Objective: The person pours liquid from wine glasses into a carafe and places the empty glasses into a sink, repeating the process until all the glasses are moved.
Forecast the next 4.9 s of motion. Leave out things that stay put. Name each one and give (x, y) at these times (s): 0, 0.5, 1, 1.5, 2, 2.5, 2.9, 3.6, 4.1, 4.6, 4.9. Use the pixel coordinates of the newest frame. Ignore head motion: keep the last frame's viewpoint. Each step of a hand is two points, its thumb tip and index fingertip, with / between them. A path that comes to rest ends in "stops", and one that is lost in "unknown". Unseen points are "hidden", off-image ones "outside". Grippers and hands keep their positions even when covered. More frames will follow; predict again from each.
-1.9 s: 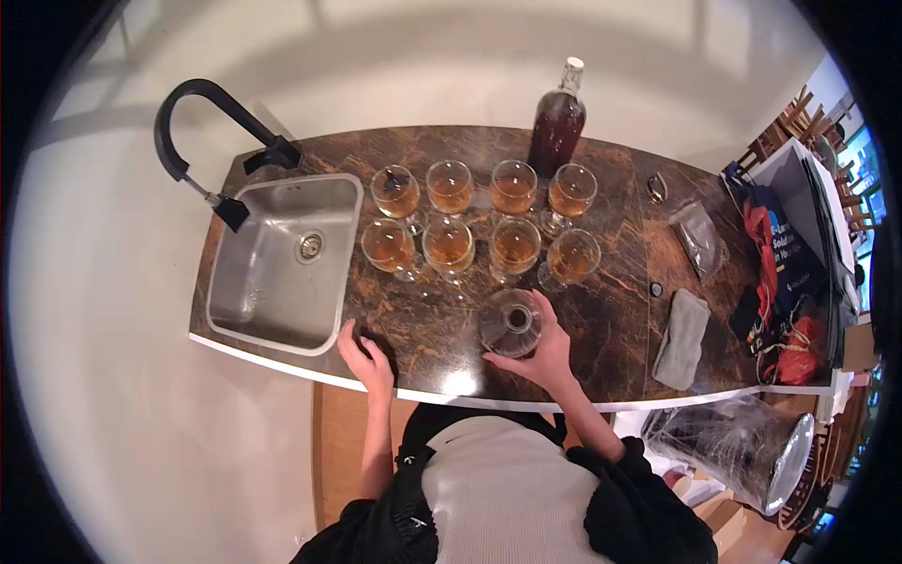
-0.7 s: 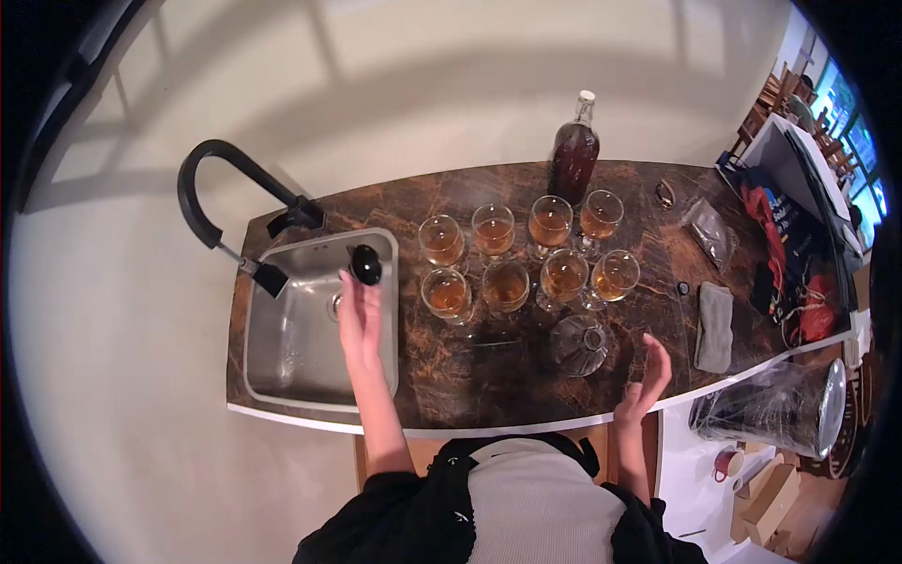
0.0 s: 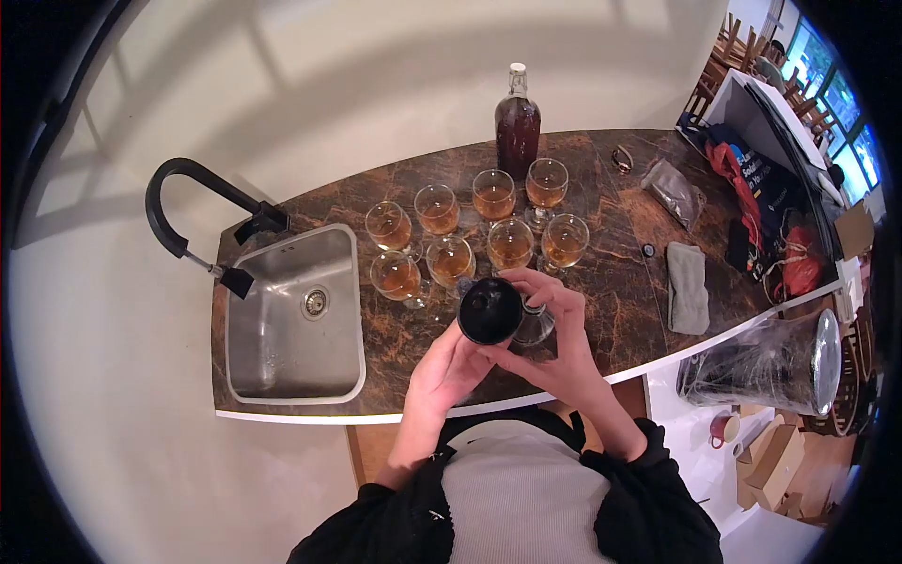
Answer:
black funnel: (489, 310) (570, 267) (539, 293) (537, 292) (541, 288) (541, 288) (541, 288) (564, 276) stops
stemmed wine glass: (564, 241) (564, 241) (564, 241) (564, 241) (564, 240) (574, 240) (632, 232) (607, 235) stops
left hand: (461, 315)/(492, 303) (497, 319)/(475, 289) (525, 334)/(501, 286) (538, 331)/(503, 286) (551, 341)/(515, 285) (554, 335)/(521, 280) (565, 330)/(536, 269) (580, 305)/(536, 239) (579, 303)/(544, 247) stops
right hand: (488, 358)/(529, 297) (566, 297)/(607, 241) (543, 331)/(563, 265) (596, 278)/(616, 223) (546, 271)/(581, 224) (554, 263)/(583, 222) (608, 260)/(646, 208) (608, 274)/(621, 193) (622, 266)/(618, 191) (628, 257)/(613, 187) (631, 256)/(610, 188)

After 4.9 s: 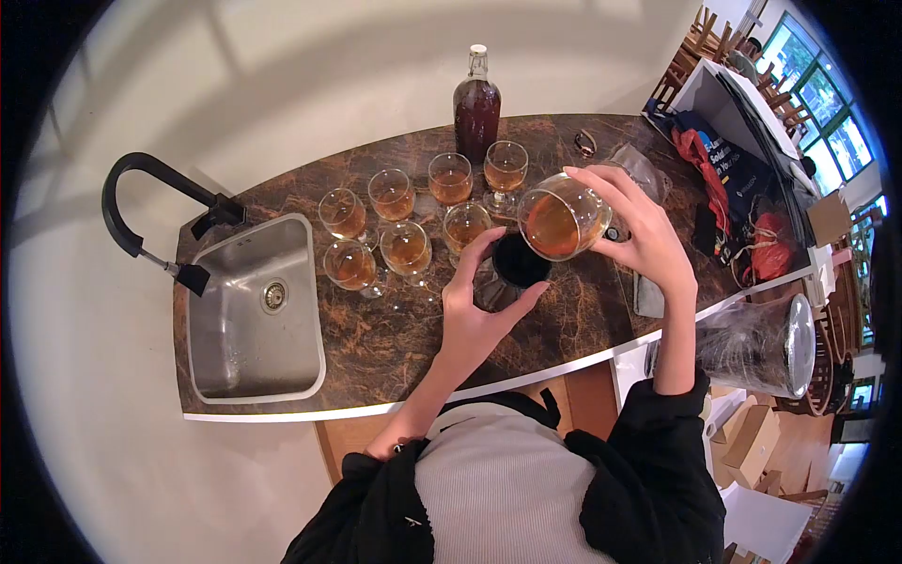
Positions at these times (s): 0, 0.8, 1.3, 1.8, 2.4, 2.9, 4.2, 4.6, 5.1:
right hand: (594, 239)/(570, 167) (588, 239)/(564, 172) (590, 239)/(563, 173) (580, 251)/(568, 162) (560, 253)/(569, 160) (571, 252)/(562, 165) (590, 238)/(558, 167) stops

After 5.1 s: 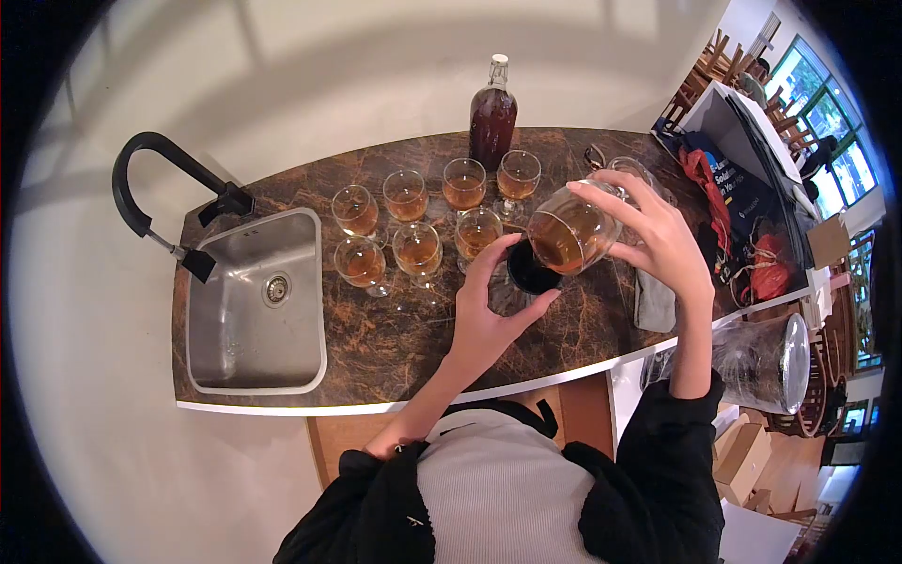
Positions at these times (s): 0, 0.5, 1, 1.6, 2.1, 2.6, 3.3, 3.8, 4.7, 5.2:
right hand: (605, 244)/(573, 181) (603, 239)/(573, 183) (605, 239)/(569, 186) (605, 236)/(564, 186) (603, 235)/(563, 197) (616, 224)/(557, 201) (613, 215)/(551, 221) (599, 218)/(548, 227) (613, 223)/(550, 216) (612, 223)/(551, 216)

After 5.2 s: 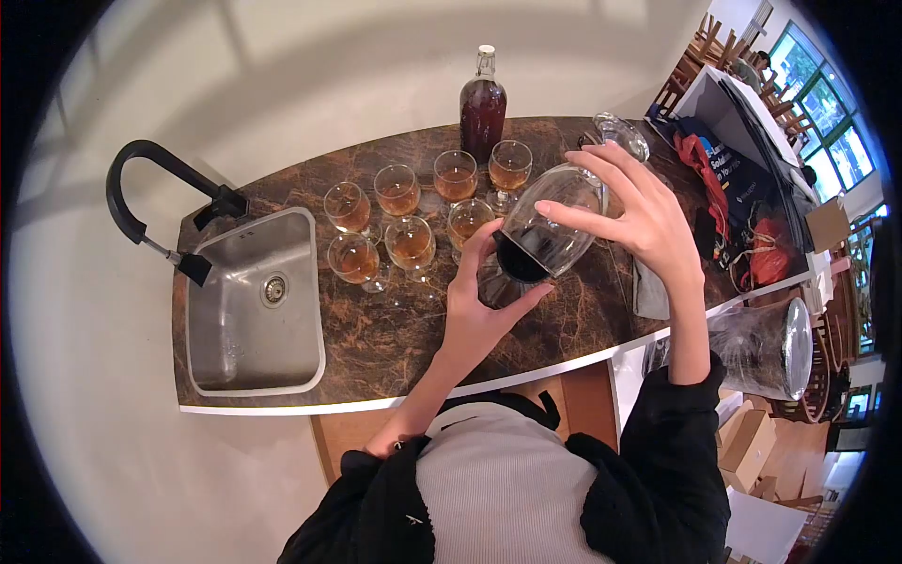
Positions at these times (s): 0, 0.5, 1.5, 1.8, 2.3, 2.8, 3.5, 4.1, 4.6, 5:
stemmed wine glass: (555, 219) (554, 217) (556, 216) (569, 178) (648, 172) (326, 359) (274, 260) (275, 259) (279, 263) (281, 263)
left hand: (545, 288)/(498, 220) (542, 287)/(497, 219) (546, 287)/(492, 218) (549, 289)/(485, 220) (521, 326)/(440, 256) (365, 373)/(322, 323) (245, 418)/(231, 402) (235, 412)/(221, 399) (239, 411)/(224, 398) (239, 404)/(224, 389)
right hand: (602, 208)/(537, 203) (594, 203)/(534, 227) (591, 198)/(541, 201) (578, 207)/(579, 129) (656, 167)/(655, 123) (363, 415)/(345, 297) (276, 278)/(288, 246) (277, 278)/(287, 247) (280, 280)/(296, 245) (279, 299)/(296, 282)

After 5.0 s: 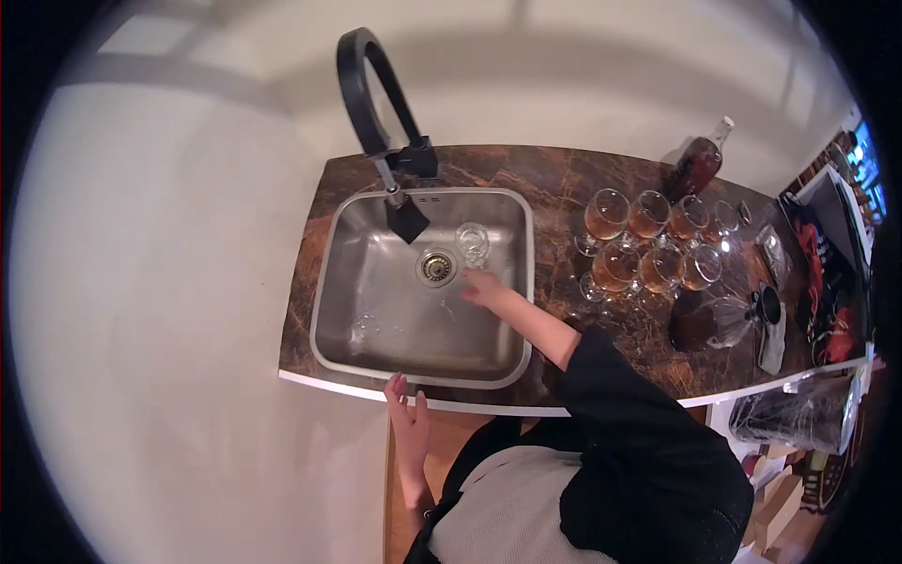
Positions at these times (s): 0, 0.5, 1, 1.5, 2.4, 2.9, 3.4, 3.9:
stemmed wine glass: (700, 266) (700, 266) (700, 266) (699, 268) (805, 255) (791, 273) (786, 276) (784, 276)
left hand: (420, 395)/(398, 373) (519, 352)/(508, 322) (657, 339)/(662, 321) (687, 342)/(693, 320) (767, 331)/(764, 271) (765, 329)/(763, 275) stops
right hand: (452, 280)/(467, 266) (745, 416)/(756, 404) (711, 300)/(717, 262) (694, 299)/(703, 244) (794, 282)/(809, 235) (785, 301)/(803, 246) (787, 298)/(799, 245) (786, 299)/(796, 245)

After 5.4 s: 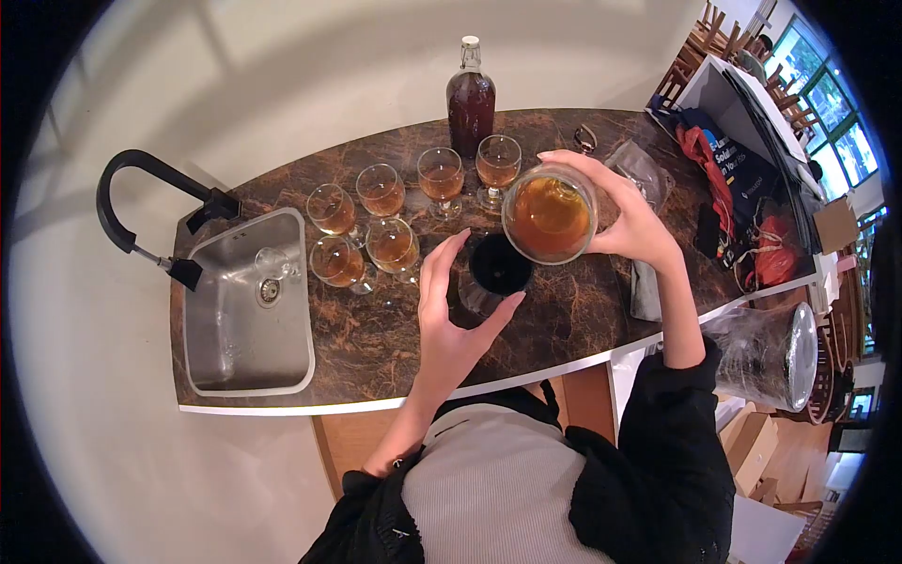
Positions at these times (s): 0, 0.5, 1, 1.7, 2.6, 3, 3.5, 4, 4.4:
stemmed wine glass: (550, 214) (543, 217) (539, 216) (541, 214) (538, 207) (537, 206) (535, 204) (533, 206) (531, 210)
right hand: (564, 249)/(545, 155) (565, 244)/(540, 160) (564, 234)/(533, 160) (567, 228)/(530, 162) (566, 218)/(529, 157) (563, 217)/(524, 160) (566, 210)/(523, 161) (570, 200)/(508, 170) (575, 185)/(501, 196)

